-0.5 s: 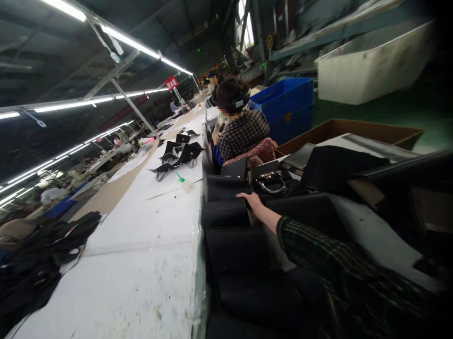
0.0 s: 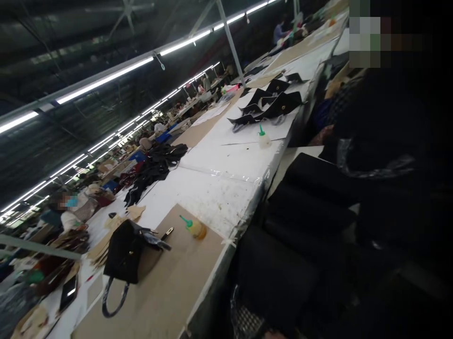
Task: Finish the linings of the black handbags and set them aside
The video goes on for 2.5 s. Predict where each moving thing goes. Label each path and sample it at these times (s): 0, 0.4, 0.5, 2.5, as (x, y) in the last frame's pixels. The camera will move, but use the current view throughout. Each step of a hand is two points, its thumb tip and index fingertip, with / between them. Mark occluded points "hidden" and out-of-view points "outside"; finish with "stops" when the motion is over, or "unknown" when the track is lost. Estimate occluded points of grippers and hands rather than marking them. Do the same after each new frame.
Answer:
black handbag with gold hardware: (273, 273) (273, 273) (273, 273) outside

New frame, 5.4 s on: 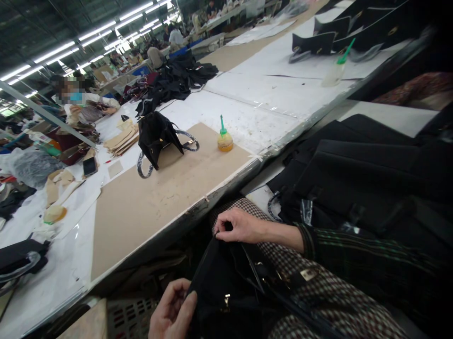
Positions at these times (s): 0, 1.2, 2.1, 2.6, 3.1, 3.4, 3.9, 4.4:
black handbag with gold hardware: (230, 287) (246, 282) (242, 281) (248, 279) (255, 281) (293, 292) (294, 278) (297, 280)
right hand: (220, 236)/(224, 236) (232, 242)/(237, 240) (229, 234)/(232, 233) (234, 233)/(234, 218) (297, 275)/(278, 230) (359, 280)/(304, 237) (331, 265)/(304, 250) (322, 254)/(309, 256)

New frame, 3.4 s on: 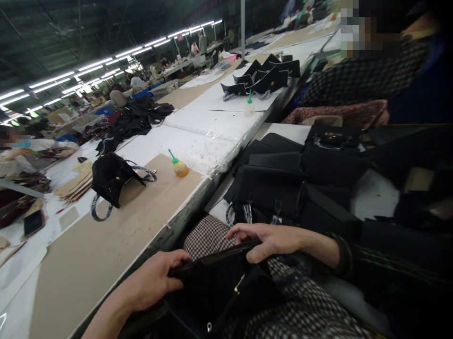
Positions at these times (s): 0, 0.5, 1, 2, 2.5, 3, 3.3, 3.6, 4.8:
black handbag with gold hardware: (219, 290) (226, 278) (229, 279) (224, 283) (216, 281) (216, 285) (216, 287) (219, 290) (223, 293)
left hand: (184, 284)/(198, 267) (199, 261)/(196, 263) (201, 253)/(193, 263) (198, 256)/(192, 265) (186, 270)/(187, 271) (185, 270)/(187, 274) (186, 269)/(187, 262) (186, 267)/(186, 265) (190, 268)/(179, 266)
right hand: (252, 260)/(229, 238) (245, 255)/(235, 250) (240, 249)/(238, 253) (203, 265)/(210, 265) (207, 257)/(199, 261) (191, 269)/(192, 269) (192, 269)/(193, 271) (192, 272)/(193, 267) (194, 272)/(196, 268)

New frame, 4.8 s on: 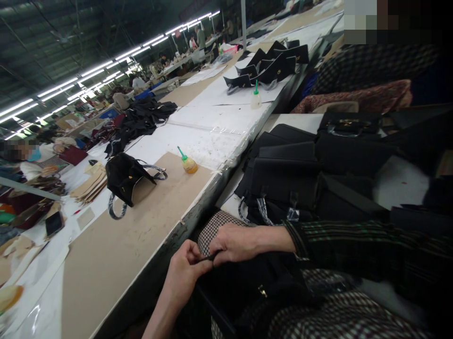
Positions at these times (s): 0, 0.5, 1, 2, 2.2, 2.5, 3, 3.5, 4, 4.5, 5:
left hand: (210, 262)/(199, 260) (204, 272)/(205, 279) (204, 270)/(204, 282) (199, 267)/(200, 273) (199, 263)/(199, 271) (199, 262)/(201, 272) (203, 263)/(204, 266) (206, 265)/(203, 266) (206, 269)/(200, 270) (205, 269)/(200, 270) (204, 273)/(200, 272)
right hand: (215, 266)/(216, 262) (210, 275)/(213, 270) (210, 280)/(213, 271) (211, 269)/(212, 268) (212, 266)/(211, 268) (214, 265)/(213, 267) (213, 269)/(214, 266) (215, 269)/(212, 261) (212, 262)/(207, 257) (208, 260)/(208, 260) (208, 263)/(207, 263)

